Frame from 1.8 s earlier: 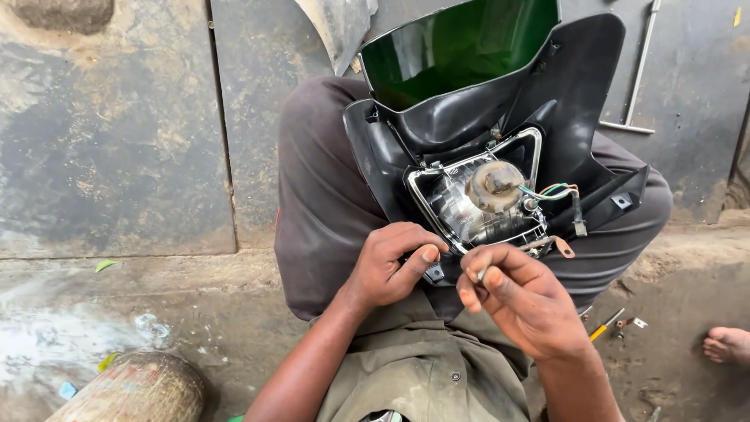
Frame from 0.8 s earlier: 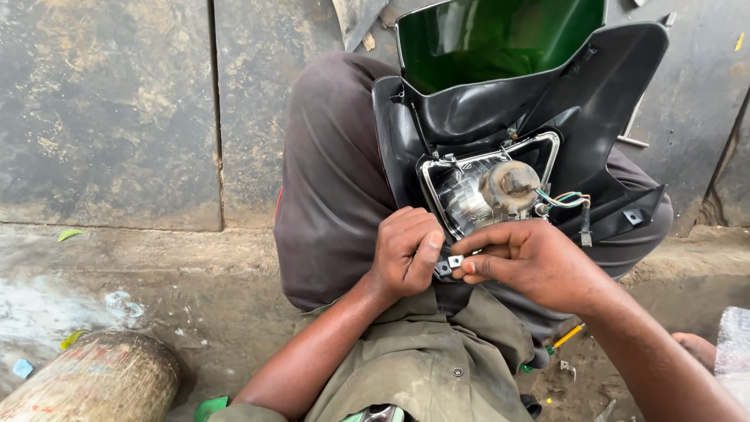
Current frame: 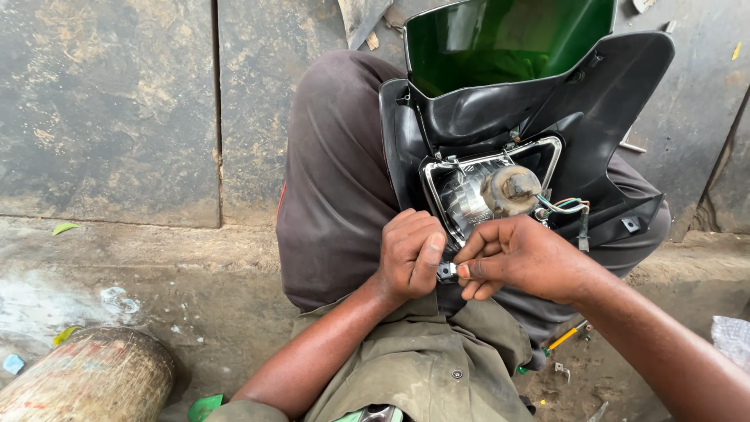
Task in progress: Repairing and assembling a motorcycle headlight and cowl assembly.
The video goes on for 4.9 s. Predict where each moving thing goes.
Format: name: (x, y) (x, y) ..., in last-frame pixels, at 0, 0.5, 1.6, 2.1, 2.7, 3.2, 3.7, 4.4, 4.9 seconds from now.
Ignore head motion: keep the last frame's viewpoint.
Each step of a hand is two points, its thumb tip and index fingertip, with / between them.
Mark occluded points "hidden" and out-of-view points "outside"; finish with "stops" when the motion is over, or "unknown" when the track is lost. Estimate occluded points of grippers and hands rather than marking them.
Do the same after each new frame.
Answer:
black headlight cowl with green visor: (506, 144) (493, 150) (513, 147) (511, 142) (512, 125) (515, 131) (512, 138) (510, 143) (510, 144)
silver metal clip nut: (452, 270) (441, 274) (439, 274) (444, 278) (443, 275) (437, 273) (437, 275) (431, 282) (428, 283)
left hand: (443, 235)/(435, 249) (437, 236)/(425, 253) (441, 237)/(426, 253) (444, 239)/(431, 250) (444, 247)/(434, 250) (442, 241)/(429, 247) (438, 238)/(423, 251) stops
right hand: (466, 266)/(460, 267) (459, 271)/(451, 274) (458, 278)/(451, 269) (468, 271)/(455, 271) (452, 270)/(456, 259) (451, 272)/(444, 278) (444, 270)/(451, 288) (439, 278)/(444, 288) (440, 280)/(442, 290)

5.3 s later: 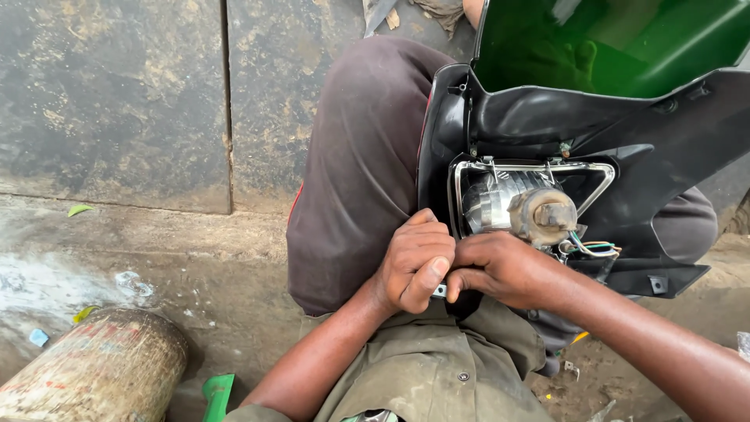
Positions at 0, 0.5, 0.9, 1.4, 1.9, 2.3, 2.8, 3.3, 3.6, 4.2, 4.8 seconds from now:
black headlight cowl with green visor: (548, 152) (552, 153) (562, 161) (569, 168) (504, 155) (518, 173) (519, 164) (562, 173) (564, 177) (570, 160) (568, 144)
silver metal clip nut: (439, 291) (442, 293) (512, 336) (599, 390) outside (587, 412) (518, 391) hidden hidden hidden hidden
brass-coloured clip nut: hidden hidden hidden hidden (592, 397) (592, 397) (590, 390) (588, 381) outside (559, 342) (453, 258)
left hand: (444, 264)/(432, 270) (445, 268)/(432, 272) (452, 268)/(438, 273) (455, 254)/(432, 265) (385, 176)/(378, 198) (442, 193)/(401, 219) (439, 187)/(400, 215) (454, 201)/(426, 225) (459, 201)/(428, 223) (458, 200)/(433, 225) (455, 207)/(434, 233)
right hand: (448, 289)/(449, 275) (447, 288)/(452, 283) (448, 293)/(455, 304) (454, 282)/(457, 290) outside (504, 387)/(511, 390) (494, 362)/(500, 360) (575, 382)/(596, 381) (585, 415)/outside (535, 347)/(565, 330) (460, 271)/(460, 250)

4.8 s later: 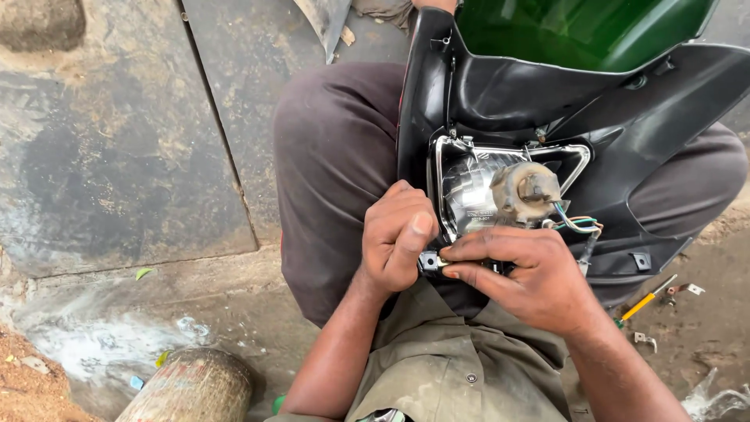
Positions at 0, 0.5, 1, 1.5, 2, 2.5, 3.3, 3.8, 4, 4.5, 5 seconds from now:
black headlight cowl with green visor: (527, 135) (524, 134) (523, 135) (522, 138) (519, 139) (520, 141) (517, 116) (511, 89) (519, 92) (529, 97) (528, 101)
brass-coloured clip nut: (443, 260) (445, 262) (445, 263) (443, 261) (438, 264) (433, 267) (435, 261) (439, 254) (440, 251) stops
left hand: (425, 216)/(419, 241) (429, 216)/(424, 241) (428, 214)/(427, 240) (430, 217)/(430, 239) (429, 220)/(430, 241) (432, 224)/(429, 245) (435, 225)/(424, 241) (448, 227)/(433, 232) (454, 246)/(431, 222) (449, 256)/(434, 233) (445, 256)/(428, 236)
right hand: (456, 271)/(452, 251) (458, 275)/(458, 255) (456, 276)/(455, 259) (447, 274)/(455, 263) (442, 275)/(451, 268) (451, 279)/(444, 269) (444, 255)/(448, 239) (454, 262)/(452, 243) (455, 261)/(454, 241) (454, 256)/(454, 243) (451, 257)/(449, 244)

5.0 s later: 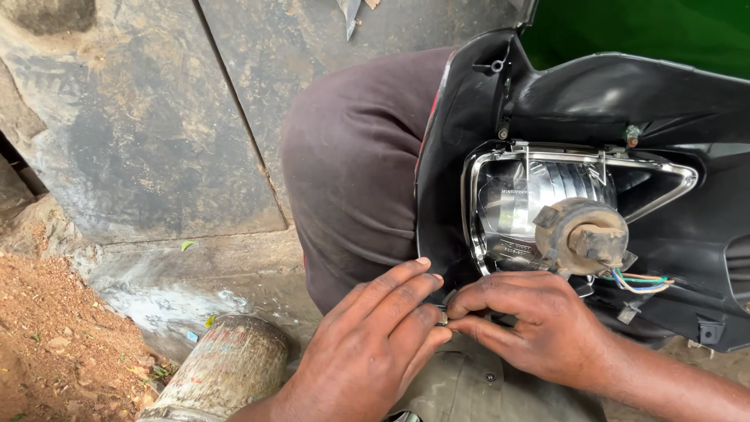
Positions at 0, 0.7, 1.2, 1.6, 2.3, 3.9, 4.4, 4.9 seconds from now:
black headlight cowl with green visor: (598, 136) (601, 130) (604, 125) (610, 131) (587, 148) hidden hidden outside
brass-coloured clip nut: (443, 320) (435, 324) (435, 328) (429, 329) (420, 323) hidden hidden hidden
left hand: (445, 343)/(429, 312) (442, 342)/(422, 313) (442, 346)/(428, 312) (437, 357)/(443, 296) (434, 316)/(425, 281) unknown
right hand: (457, 328)/(458, 313) (454, 331)/(452, 313) (460, 322)/(455, 310) (454, 318)/(448, 310) (447, 284)/(434, 276) outside/(713, 394) (675, 394)/(671, 366) (629, 366)/(635, 361)

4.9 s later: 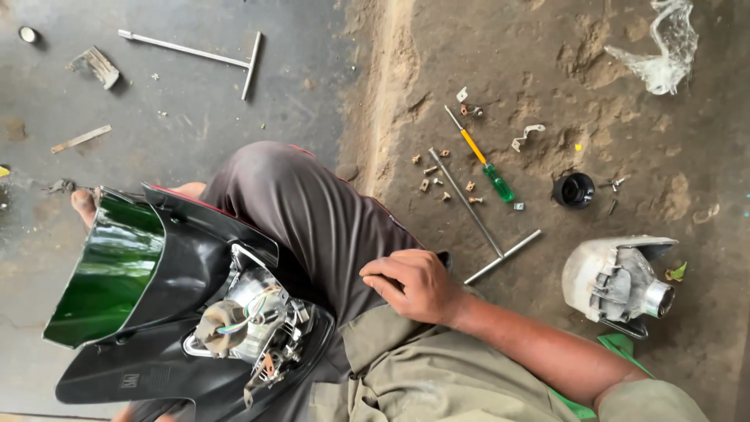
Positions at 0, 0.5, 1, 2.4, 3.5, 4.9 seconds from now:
black headlight cowl with green visor: (187, 287) (194, 283) (190, 284) (144, 337) (170, 314) (179, 308)
brass-coloured clip nut: (424, 185) (426, 179) (427, 175) (174, 374) (224, 325) (201, 336)
left hand: (161, 414)/(152, 399) (248, 335)/(224, 322) (244, 333)/(226, 320) (245, 338)/(242, 314) (273, 307)/(284, 291) (276, 321)/(272, 313)
right hand: (369, 281)/(368, 274) (420, 196)/(418, 188) (434, 186)/(438, 172) (270, 332)/(221, 302) (298, 301)/(270, 287) (315, 302)/(286, 282)

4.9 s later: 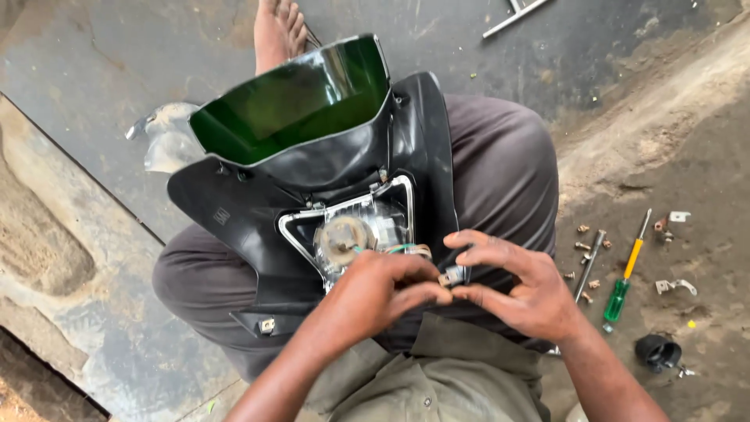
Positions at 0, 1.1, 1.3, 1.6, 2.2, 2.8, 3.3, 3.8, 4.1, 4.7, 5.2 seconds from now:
black headlight cowl with green visor: (340, 190) (330, 174) (329, 172) (335, 175) (342, 177) (343, 173) (336, 170) (336, 173) (339, 171) (333, 170) (336, 159)
left hand: (444, 290)/(436, 276) (431, 276)/(437, 274) (435, 279)/(441, 285) (436, 285)/(440, 283) (437, 289)/(433, 277) (437, 292)/(434, 278) (431, 289)/(432, 271) (428, 279)/(429, 267) (429, 288)/(436, 302) (427, 287)/(430, 302) (424, 294)/(422, 287)
right hand: (465, 295)/(462, 259) (459, 293)/(456, 240) (460, 296)/(457, 245) (460, 293)/(455, 245) (463, 288)/(455, 247) (461, 294)/(455, 248) (458, 294)/(451, 248) (455, 297)/(450, 254) (458, 308)/(453, 267) (457, 313)/(448, 273) (439, 298)/(444, 265)

